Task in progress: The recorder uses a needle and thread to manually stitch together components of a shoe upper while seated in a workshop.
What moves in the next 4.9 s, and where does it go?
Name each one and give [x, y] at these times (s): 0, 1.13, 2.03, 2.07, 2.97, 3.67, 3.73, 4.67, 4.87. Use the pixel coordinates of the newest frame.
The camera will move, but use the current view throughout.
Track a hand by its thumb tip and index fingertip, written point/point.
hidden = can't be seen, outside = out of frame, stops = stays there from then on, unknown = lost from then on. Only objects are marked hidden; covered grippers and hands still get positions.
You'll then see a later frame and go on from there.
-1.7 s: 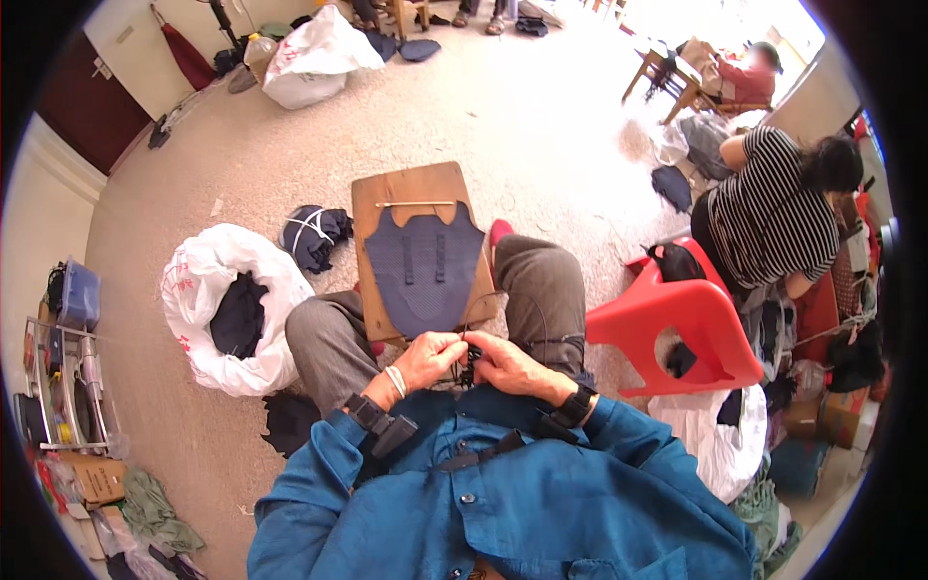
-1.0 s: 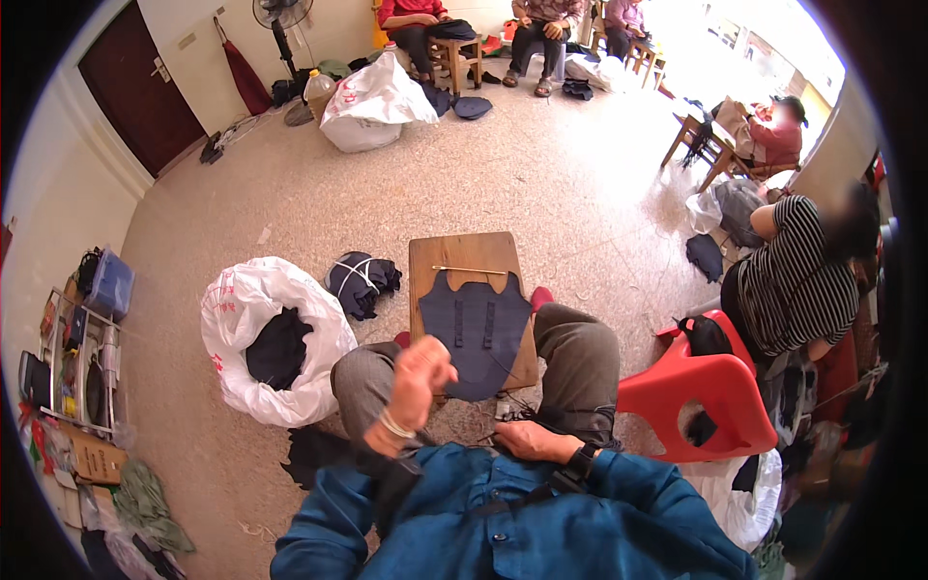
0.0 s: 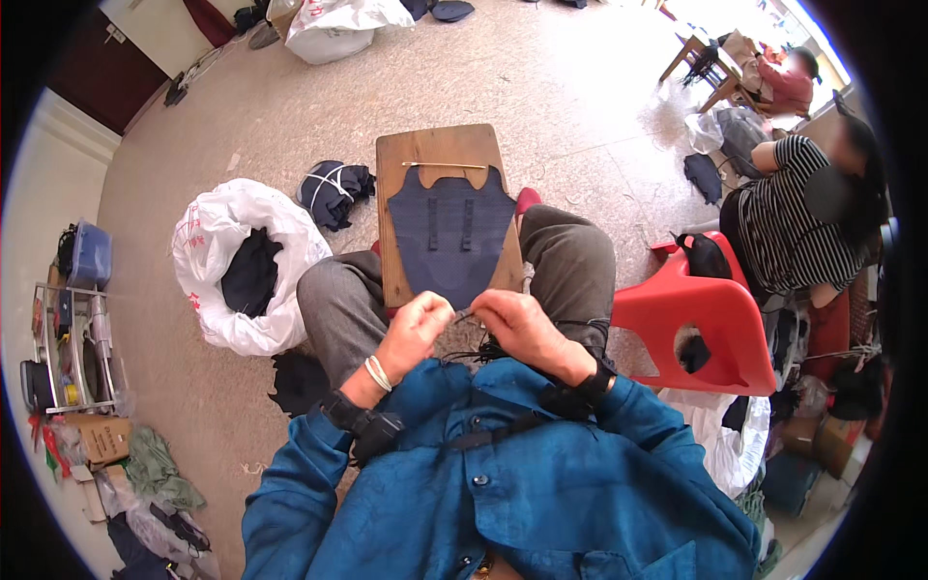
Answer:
dark lace cord: [467, 313] [447, 306] [468, 266] [470, 268] [463, 270] [461, 271] [462, 272] [465, 277] [467, 281]
metal lacing needle: hidden hidden [427, 253] [429, 254] [449, 264] [449, 267] [450, 268] [452, 271] [453, 275]
left hand: [447, 313]/[451, 317] [436, 309]/[449, 307] [402, 248]/[415, 244] [405, 250]/[418, 246] [432, 261]/[444, 259] [439, 266]/[443, 262] [439, 265]/[442, 262] [442, 269]/[446, 266] [445, 273]/[448, 269]
right hand: [480, 312]/[475, 308] [444, 302]/[443, 297] [472, 269]/[467, 267] [472, 269]/[467, 267] [471, 266]/[462, 272] [464, 273]/[459, 271] [463, 274]/[459, 270] [471, 283]/[471, 280] [474, 283]/[473, 280]

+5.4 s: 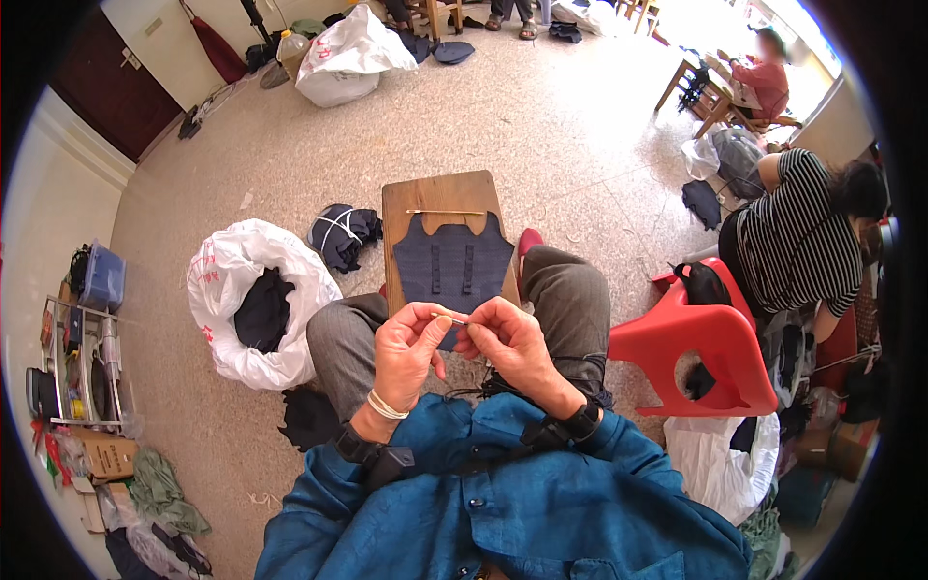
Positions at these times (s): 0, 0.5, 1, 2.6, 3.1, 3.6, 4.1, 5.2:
dark lace cord: [468, 325] [469, 322] [566, 324] [524, 363] [513, 329] [494, 341] [520, 341] [484, 289]
metal lacing needle: [450, 318] [449, 313] [628, 218] hidden hidden hidden hidden [479, 253]
left hand: [445, 315]/[449, 315] [450, 315]/[450, 301] [485, 371]/[497, 374] [520, 322]/[525, 324] [554, 373]/[542, 371] [485, 335]/[481, 338] [515, 332]/[517, 333] [448, 276]/[467, 268]
right hand: [471, 326]/[468, 325] [471, 316]/[472, 319] [633, 239]/[628, 245] [553, 380]/[545, 377] [554, 384]/[553, 377] [557, 394]/[552, 389] [542, 319]/[523, 321] [457, 304]/[460, 304]

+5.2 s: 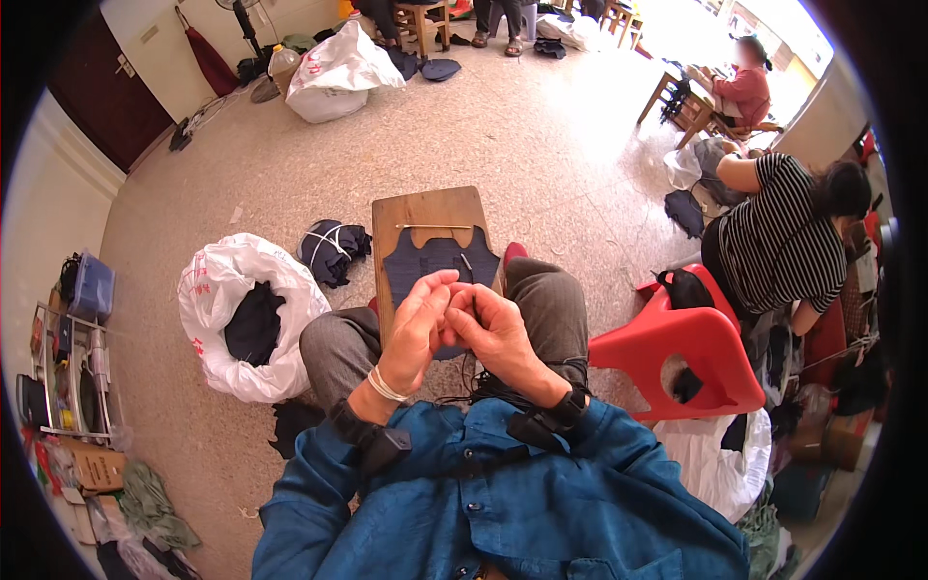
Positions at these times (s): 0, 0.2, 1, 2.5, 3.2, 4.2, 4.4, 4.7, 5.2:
dark lace cord: [473, 297] [477, 306] [451, 320] [451, 325] stops
left hand: [439, 285]/[456, 278] [446, 324]/[449, 310] [430, 318]/[426, 308] [427, 320]/[426, 311] [430, 326]/[430, 317] stops
right hand: [447, 312]/[449, 312] [453, 312]/[455, 315] [452, 326]/[449, 325] [454, 333]/[455, 328] [453, 339]/[452, 334] [452, 333]/[450, 334] [450, 336]/[448, 339] [456, 332]/[452, 326] [452, 336]/[454, 334]

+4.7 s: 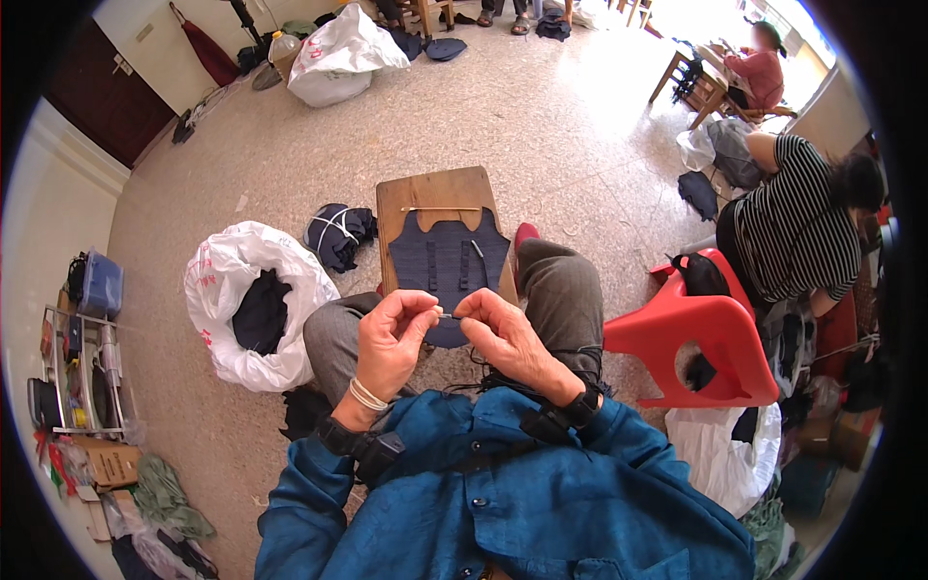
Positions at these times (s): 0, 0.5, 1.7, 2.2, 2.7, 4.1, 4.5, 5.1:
dark lace cord: [457, 316] [457, 320] [455, 322] [454, 319] [451, 324] [488, 355] [467, 306] [458, 311]
metal lacing needle: [477, 248] [477, 248] [477, 248] [477, 248] [477, 248] [625, 263] [646, 263] [583, 241]
metal lacing needle: [439, 312] [441, 316] [442, 319] [443, 318] [440, 322] [405, 382] [396, 333] [385, 268]
left hand: [434, 313]/[433, 302] [434, 318]/[435, 307] [437, 319]/[437, 312] [436, 317]/[434, 309] [431, 318]/[431, 314] [398, 373]/[408, 372] [301, 293]/[327, 297] [306, 278]/[339, 267]
right hand: [464, 321]/[459, 314] [460, 325]/[462, 322] [457, 328]/[456, 326] [457, 326]/[459, 321] [453, 327]/[454, 326] [625, 268]/[614, 268] [652, 258]/[645, 256] [613, 275]/[607, 275]

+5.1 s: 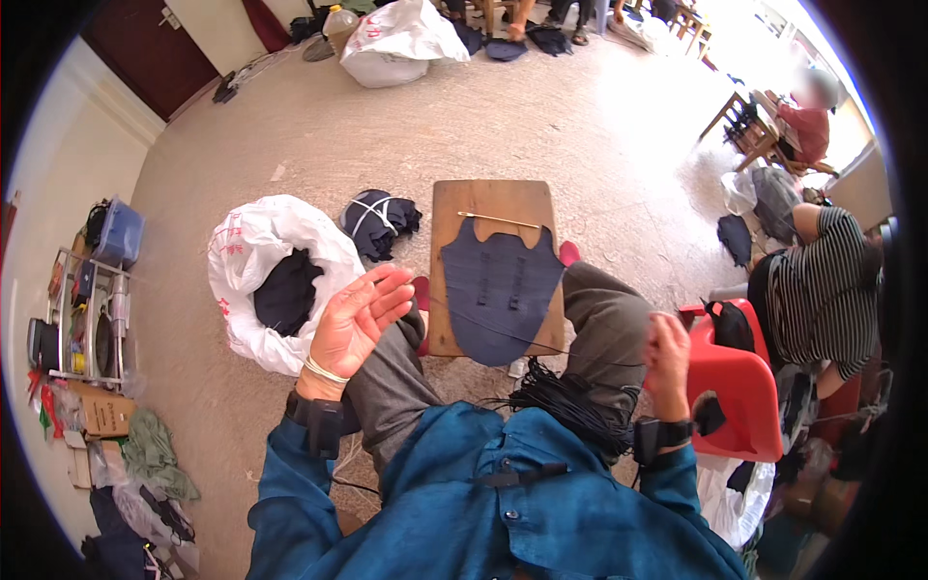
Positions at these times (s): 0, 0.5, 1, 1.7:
dark lace cord: [508, 332] [563, 260] [487, 395] [484, 371]
metal lacing needle: [638, 280] [561, 242] [515, 307] [515, 305]
metal lacing needle: [440, 276] [437, 227] [474, 291] [470, 298]
left hand: [354, 274]/[390, 266] [446, 252]/[452, 247] [469, 298]/[469, 291] [465, 297]/[459, 294]
right hand: [658, 316]/[651, 315] [573, 266]/[557, 263] [526, 309]/[524, 306] [524, 309]/[523, 304]

